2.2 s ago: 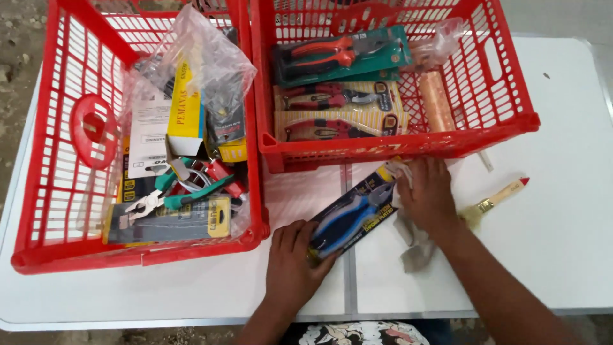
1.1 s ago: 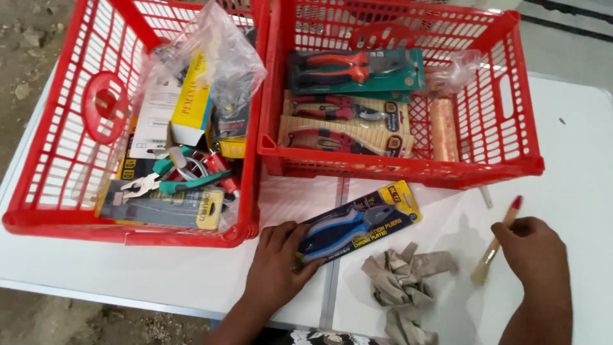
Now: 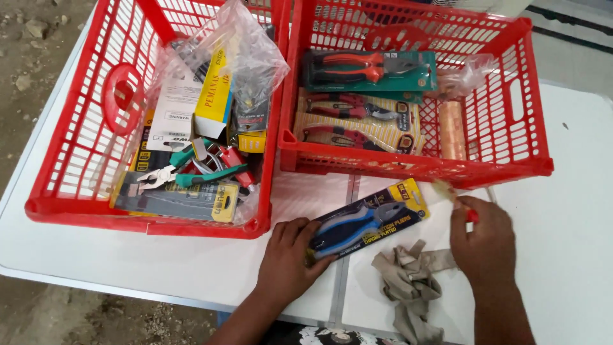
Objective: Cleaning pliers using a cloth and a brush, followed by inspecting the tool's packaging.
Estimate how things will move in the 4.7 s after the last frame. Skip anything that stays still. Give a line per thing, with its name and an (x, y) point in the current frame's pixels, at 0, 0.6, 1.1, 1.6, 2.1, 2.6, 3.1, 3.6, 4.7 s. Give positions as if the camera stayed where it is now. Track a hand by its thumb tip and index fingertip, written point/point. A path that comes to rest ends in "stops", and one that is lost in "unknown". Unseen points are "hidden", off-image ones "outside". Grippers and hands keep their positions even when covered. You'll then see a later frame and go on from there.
packaged blue-handled pliers: (366, 221) (368, 221) (386, 232) (466, 98) (400, 89) (397, 96) (448, 79) (477, 98) (457, 97)
wooden paintbrush with red tip: (457, 202) (403, 276) (512, 236) (505, 233) (506, 235) (504, 233) (499, 232) (493, 238) (485, 234)
left hand: (334, 258)/(317, 222) (334, 258)/(318, 221) (363, 263)/(349, 226) (410, 144)/(398, 60) (385, 95)/(375, 52) (380, 105)/(370, 64) (446, 91)/(394, 65) (506, 101)/(462, 104) (495, 150)/(454, 130)
right hand: (461, 208)/(460, 200) (412, 283)/(400, 269) (529, 237)/(511, 238) (517, 234)/(494, 254) (515, 236)/(496, 255) (514, 235)/(497, 257) (511, 236)/(497, 249) (507, 239)/(496, 244) (499, 236)/(488, 257)

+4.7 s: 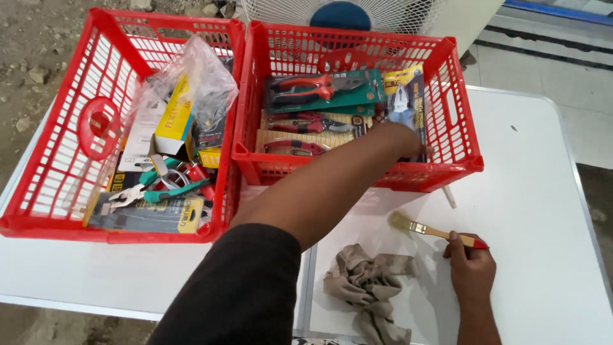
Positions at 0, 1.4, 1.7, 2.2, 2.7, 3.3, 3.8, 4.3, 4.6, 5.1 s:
wooden paintbrush with red tip: (438, 233) (448, 234) (446, 233) (446, 232) (445, 232) (443, 236) (453, 240) (448, 242) stops
green-handled pliers: (150, 189) (150, 189) (158, 187) (155, 176) (66, 142) (119, 196) (87, 196) (89, 208) (66, 197) (77, 191)
long yellow cardboard box: (176, 115) (176, 115) (176, 115) (176, 115) (138, 120) (175, 127) stops
left hand: (438, 154)/(405, 139) (141, 190)/(144, 178) (177, 205)/(162, 167) (171, 195)/(153, 165) (95, 158)/(87, 135) (103, 197)/(142, 165) (81, 160)/(92, 163) (100, 189)/(90, 179) (51, 163)/(38, 159) (31, 162)/(24, 149)
right hand: (455, 235)/(448, 257) (464, 232)/(457, 239) (463, 235)/(452, 250) (462, 228)/(452, 251) (460, 228)/(452, 247) (460, 235)/(452, 237) (476, 244)/(462, 239) (470, 246)/(457, 241) stops

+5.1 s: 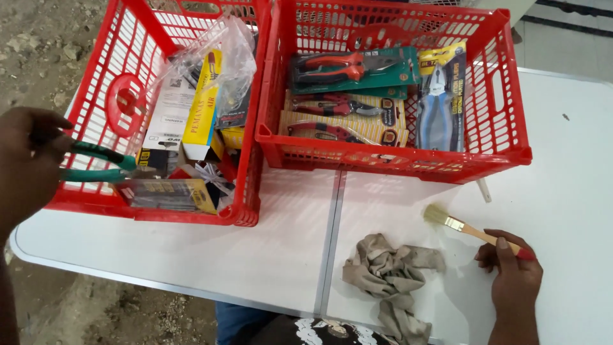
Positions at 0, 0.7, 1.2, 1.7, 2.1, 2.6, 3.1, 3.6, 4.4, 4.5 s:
wooden paintbrush with red tip: (478, 233) (477, 229) (476, 228) (482, 226) (478, 232) (449, 228) (410, 241) (418, 232) (394, 261) (374, 278)
green-handled pliers: (110, 165) (98, 120) (130, 133) (142, 134) (286, 122) (398, 214) (365, 195) (369, 193) (364, 189) (374, 197)
left hand: (68, 134)/(62, 122) (16, 94)/(35, 100) (26, 96)/(5, 110) (52, 89)/(43, 93) (345, 125)/(354, 137) (394, 197)/(373, 197) (348, 186)/(314, 190) (349, 179)/(320, 186) (338, 173)/(313, 182) (343, 172)/(317, 184)
right hand: (503, 240)/(488, 233) (500, 236)/(487, 232) (499, 235)/(487, 230) (507, 236)/(492, 233) (506, 237)/(489, 236) (478, 232)/(463, 237) (425, 249)/(417, 236) (428, 254)/(421, 240) (404, 283)/(404, 279) (384, 309)/(391, 297)

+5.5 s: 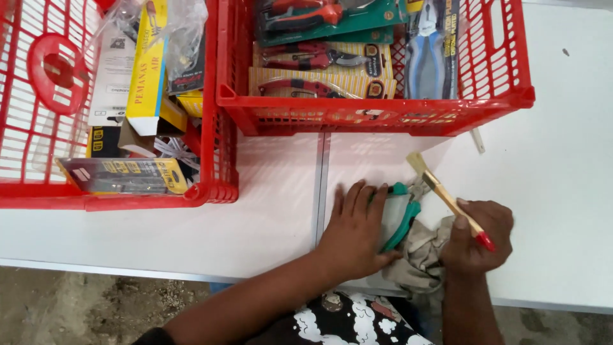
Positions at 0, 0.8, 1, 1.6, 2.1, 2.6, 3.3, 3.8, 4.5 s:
wooden paintbrush with red tip: (450, 201) (313, 187) (301, 205) (450, 166) (443, 170) (455, 171) (392, 204) (435, 197) (468, 188)
green-handled pliers: (403, 205) (408, 183) (408, 183) (359, 179) (357, 173) (310, 174) (368, 171) (350, 166) (346, 163)
left hand: (400, 256)/(383, 188) (369, 187)/(382, 183) (389, 203)/(386, 192) (343, 208)/(330, 193) (351, 203)/(334, 182) (292, 178)/(289, 195) (352, 181)/(345, 183) (340, 182)/(329, 180) (334, 192)/(318, 178)
right hand: (464, 215)/(461, 211) (321, 193)/(321, 186) (321, 198)/(320, 188) (456, 162)/(449, 161) (447, 164)/(441, 163) (460, 167)/(454, 167) (392, 209)/(394, 200) (428, 205)/(432, 194) (482, 204)/(480, 192)

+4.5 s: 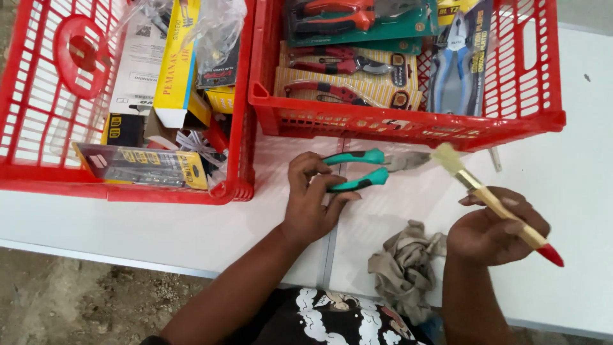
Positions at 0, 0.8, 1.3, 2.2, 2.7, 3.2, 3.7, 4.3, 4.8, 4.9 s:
wooden paintbrush with red tip: (494, 202) (430, 176) (421, 184) (370, 190) (389, 211) (419, 203) (409, 214) (523, 222) (418, 205) (420, 203)
green-handled pliers: (372, 168) (396, 197) (397, 197) (384, 204) (385, 205) (383, 202) (363, 177) (337, 175) (330, 163) (333, 159)
left hand: (358, 196)/(341, 180) (384, 211)/(375, 199) (382, 212)/(373, 200) (351, 186)/(344, 184) (346, 182)/(352, 178) (363, 206)/(371, 186) (321, 179)/(344, 160) (336, 188)/(341, 174) (345, 185)/(344, 205) (345, 184)/(346, 186)
right hand: (508, 220)/(506, 207) (435, 180)/(433, 170) (426, 184)/(420, 178) (374, 193)/(362, 184) (387, 202)/(381, 210) (426, 197)/(424, 192) (405, 212)/(406, 202) (450, 238)/(462, 231) (391, 241)/(412, 222) (393, 237)/(409, 219)

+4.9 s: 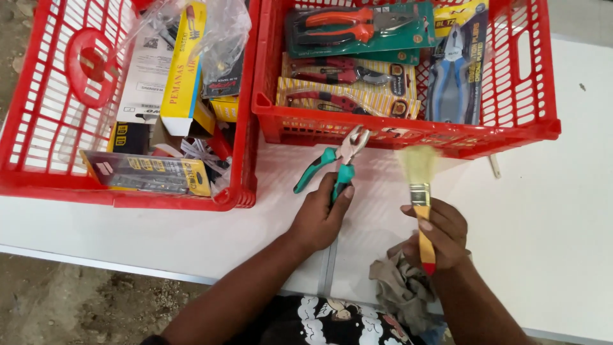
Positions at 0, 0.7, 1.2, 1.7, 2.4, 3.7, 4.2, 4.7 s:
wooden paintbrush with red tip: (422, 209) (422, 202) (432, 187) (488, 206) (538, 129) (506, 137) (513, 138) (513, 139)
green-handled pliers: (336, 166) (357, 173) (354, 169) (388, 159) (385, 89) (387, 103) (384, 102) (382, 100)
left hand: (349, 191)/(349, 192) (351, 196)/(350, 178) (355, 194)/(349, 176) (381, 186)/(369, 167) (386, 126)/(373, 104) (391, 138)/(378, 111) (389, 136)/(377, 111) (387, 134)/(375, 109)
right hand: (397, 243)/(412, 225) (428, 211)/(419, 202) (435, 198)/(427, 192) (487, 202)/(495, 197) (531, 128)/(563, 121) (492, 135)/(501, 129) (487, 142)/(501, 138) (494, 139)/(507, 136)

